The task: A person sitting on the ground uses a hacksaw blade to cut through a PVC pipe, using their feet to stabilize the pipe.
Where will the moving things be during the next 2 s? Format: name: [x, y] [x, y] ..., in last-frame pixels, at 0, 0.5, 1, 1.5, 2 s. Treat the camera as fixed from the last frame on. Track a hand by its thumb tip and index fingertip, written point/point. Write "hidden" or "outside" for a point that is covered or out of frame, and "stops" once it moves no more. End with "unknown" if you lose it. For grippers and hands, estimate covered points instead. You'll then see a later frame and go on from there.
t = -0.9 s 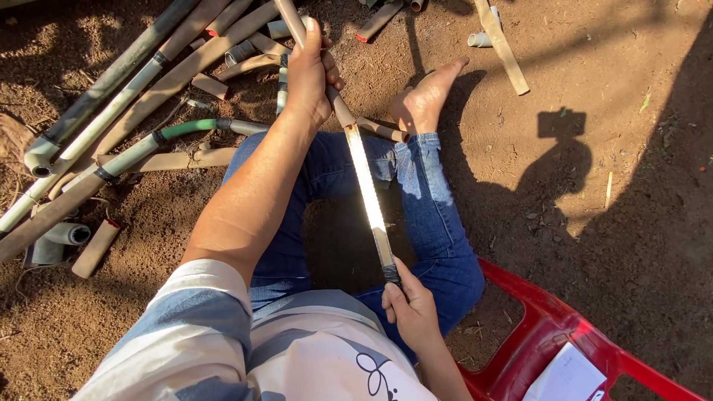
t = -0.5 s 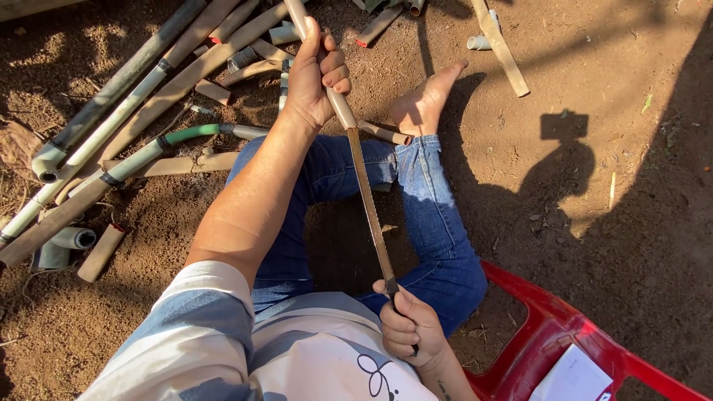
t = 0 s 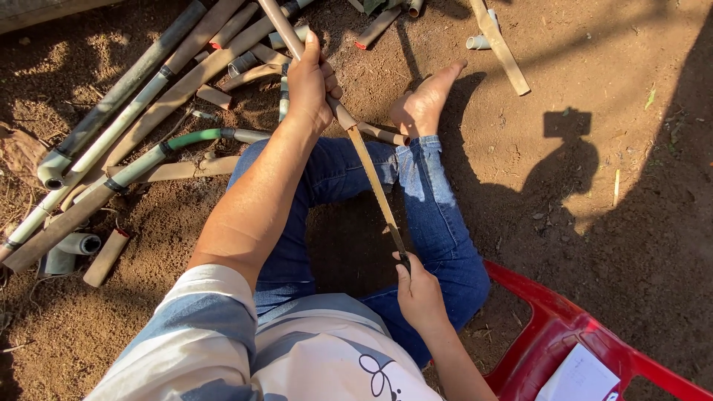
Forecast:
tan plastic pipe: [292, 39] [275, 12] [282, 5] [272, 28] [301, 19]
saw blade with black handle: [388, 217] [377, 239] [348, 239] [356, 239] [353, 246]
left hand: [307, 34]/[316, 58] [291, 30]/[306, 54] [309, 47]/[316, 69] [294, 45]/[302, 70] [328, 61]/[330, 88]
right hand: [400, 269]/[398, 255] [405, 282]/[397, 294] [364, 287]/[353, 290] [378, 273]/[347, 272] [360, 297]/[353, 273]

